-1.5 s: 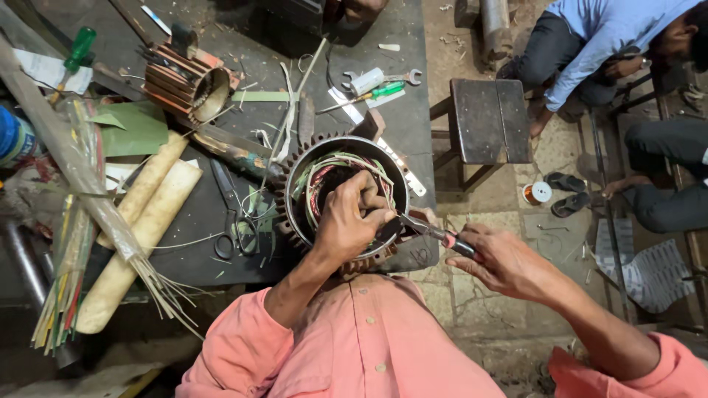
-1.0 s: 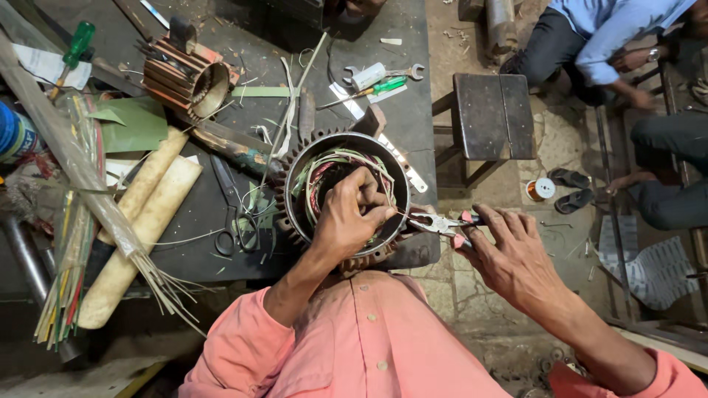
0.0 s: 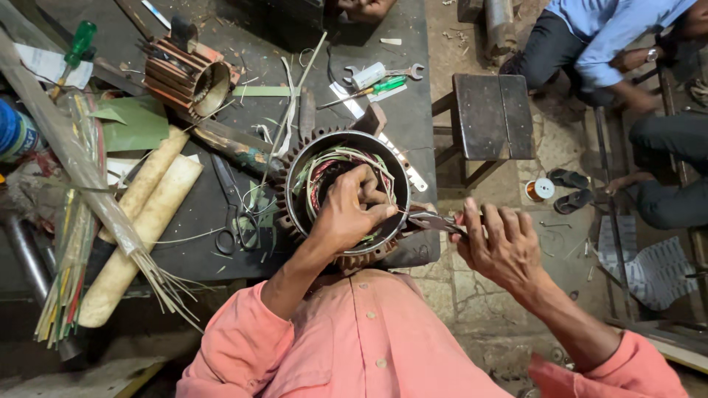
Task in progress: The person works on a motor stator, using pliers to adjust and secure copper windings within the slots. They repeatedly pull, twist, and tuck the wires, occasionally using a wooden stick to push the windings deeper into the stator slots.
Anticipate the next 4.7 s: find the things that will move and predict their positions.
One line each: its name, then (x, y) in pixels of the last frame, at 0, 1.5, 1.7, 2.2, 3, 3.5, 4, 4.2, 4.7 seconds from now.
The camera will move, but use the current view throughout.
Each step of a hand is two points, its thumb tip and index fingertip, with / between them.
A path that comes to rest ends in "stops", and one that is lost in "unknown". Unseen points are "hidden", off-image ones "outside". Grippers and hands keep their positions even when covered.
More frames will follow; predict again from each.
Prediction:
red and black handled pliers: (451, 226) (418, 283) (418, 297) (391, 259) (390, 239) (388, 236) (390, 235) (393, 252) (401, 241)
left hand: (390, 209)/(366, 199) (366, 207)/(365, 194) (368, 210)/(366, 195) (369, 210)/(363, 193) (368, 207)/(359, 190) (364, 204)/(359, 187) (356, 193)/(352, 164) (391, 230)/(391, 205) (403, 167)/(398, 164)
right hand: (458, 232)/(471, 203) (389, 322)/(403, 298) (396, 324)/(408, 292) (383, 285)/(386, 271) (377, 260)/(374, 256) (376, 256)/(374, 250) (382, 251)/(386, 267) (384, 258)/(392, 262) (398, 262)/(404, 247)

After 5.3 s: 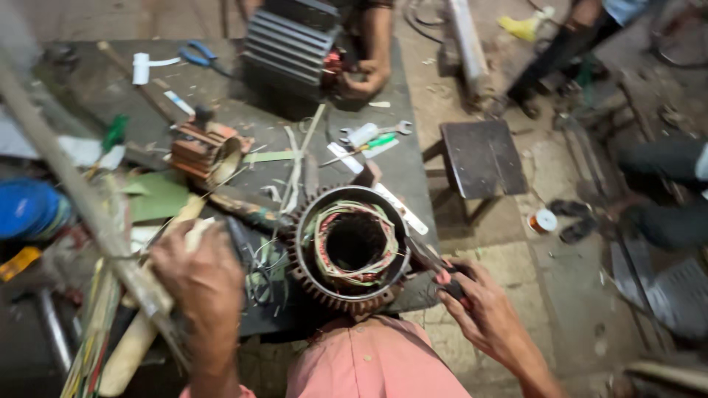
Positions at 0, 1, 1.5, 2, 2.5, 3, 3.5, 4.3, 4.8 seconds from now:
red and black handled pliers: (440, 275) (445, 260) (438, 262) (440, 260) (444, 265) (444, 263) (453, 280) (445, 268) (453, 268)
left hand: (225, 231)/(213, 223) (382, 256)/(375, 230) (384, 256)/(377, 231) (386, 258)/(379, 229) (389, 260)/(381, 234) (391, 254)/(375, 245) stops
right hand: (442, 295)/(442, 276) (464, 272)/(453, 250) (462, 273)/(453, 257) (464, 274)/(454, 250) (466, 278)/(460, 258) (459, 277)/(458, 243) (462, 296)/(461, 297) (468, 290)/(467, 273) (479, 286)/(468, 263)

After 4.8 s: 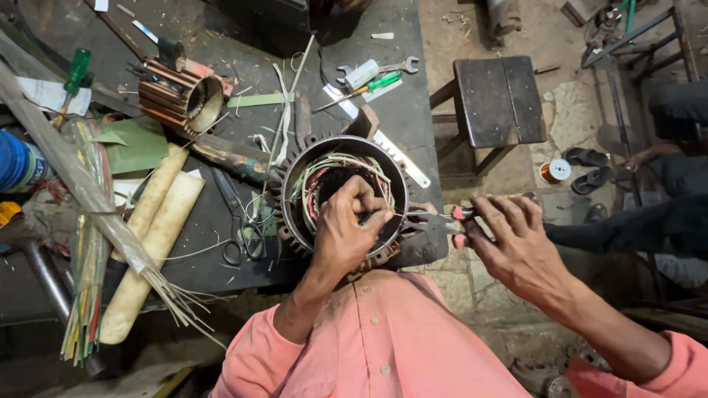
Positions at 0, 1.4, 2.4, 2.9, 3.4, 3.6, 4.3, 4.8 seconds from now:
red and black handled pliers: (454, 226) (451, 240) (423, 136) (478, 179) (456, 216) (453, 215) (458, 226) (458, 212)
left hand: (391, 212)/(371, 203) (391, 214)/(365, 214) (401, 220)/(405, 209) (396, 219)/(394, 207) (395, 213)/(388, 195) (392, 213)/(381, 197) stops
right hand: (481, 245)/(471, 221) (459, 263)/(464, 251) (433, 141)/(429, 135) (485, 191)/(490, 189) (488, 233)/(477, 208) (484, 228)/(473, 204) (478, 252)/(470, 238) (485, 229)/(477, 208)

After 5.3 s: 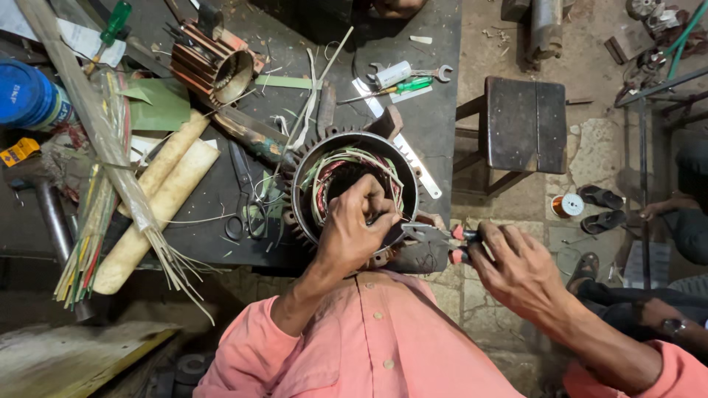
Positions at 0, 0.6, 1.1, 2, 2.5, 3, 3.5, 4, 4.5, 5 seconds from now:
red and black handled pliers: (451, 241) (454, 237) (506, 226) (507, 122) (411, 159) stops
thin cream insulation sleeve: (201, 220) (201, 220) (201, 220) (201, 220) (204, 220) (207, 221) (299, 251) (299, 262) (295, 266) (298, 273)
left hand: (396, 213)/(376, 205) (397, 216)/(374, 205) (397, 218)/(383, 208) (206, 247)/(203, 242) (197, 121)/(178, 103) (242, 176)/(247, 171) (416, 303)/(400, 285) (390, 258)/(392, 231) (400, 245)/(403, 228) (400, 241)/(405, 226)
right hand: (480, 257)/(476, 238) (482, 259)/(479, 237) (512, 253)/(490, 240) (507, 137)/(494, 121) (500, 196)/(499, 191) (451, 233)/(453, 214) (469, 225)/(452, 216) (419, 236)/(417, 222) (428, 228)/(429, 222) (425, 230)/(425, 226)

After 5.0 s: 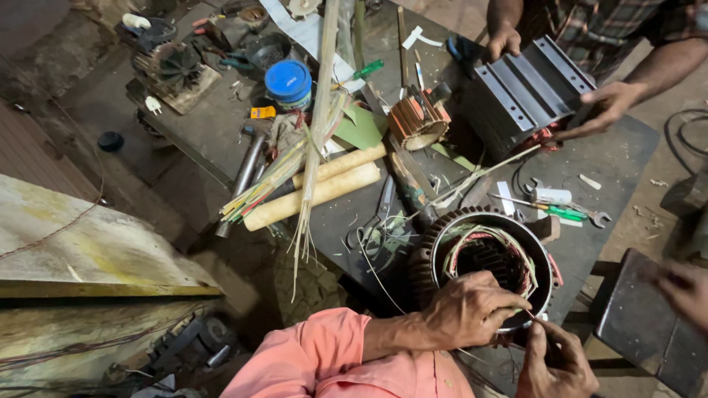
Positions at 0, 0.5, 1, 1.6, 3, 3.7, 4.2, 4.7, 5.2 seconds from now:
thin cream insulation sleeve: (389, 296) (386, 295) (389, 294) (390, 292) (387, 299) (387, 299) (382, 301) (384, 308) (397, 325)
left hand: (513, 314)/(524, 305) (498, 295)/(514, 284) (506, 296)/(521, 286) (505, 295)/(522, 287) (508, 304)/(522, 295) (514, 306)/(523, 293) (516, 304)/(522, 292) (516, 283)/(521, 259) (515, 283)/(515, 252)
right hand: (536, 324)/(537, 322) (523, 311)/(522, 307) (525, 312)/(526, 309) (528, 311)/(528, 309) (528, 313)/(533, 310) (522, 307)/(526, 306) (524, 306)/(529, 304) (520, 307)/(524, 304) (514, 302)/(519, 302)

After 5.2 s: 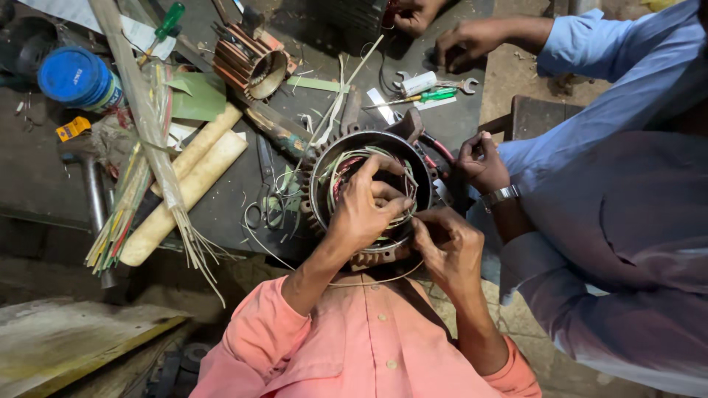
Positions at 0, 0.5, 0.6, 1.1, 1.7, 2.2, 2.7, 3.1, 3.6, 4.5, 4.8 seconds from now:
large metal scissors: (268, 186) (268, 186) (268, 186) (268, 186) (204, 142) outside (403, 278) (479, 246) (484, 262) (471, 254) (468, 256)
thin cream insulation sleeve: (337, 284) (327, 284) (326, 284) (324, 280) (313, 285) (307, 284) (242, 289) (302, 285) (326, 274) (356, 267) (354, 267)
left hand: (409, 202)/(398, 172) (396, 197)/(392, 175) (339, 180)/(337, 164) (285, 166)/(259, 147) (245, 139)/(249, 141) (186, 172)/(199, 159) (401, 290)/(412, 280) (458, 270)/(439, 235) (438, 230)/(435, 205) (439, 223)/(437, 214) (436, 221)/(434, 213)
right hand: (414, 220)/(419, 217) (416, 216)/(419, 212) (417, 214)/(421, 206) (429, 202)/(430, 196) (435, 204)/(436, 199) (425, 214)/(427, 194) (445, 282)/(425, 251) (489, 296)/(462, 247) (490, 299)/(461, 252) (482, 310)/(442, 264) (481, 302)/(443, 255)

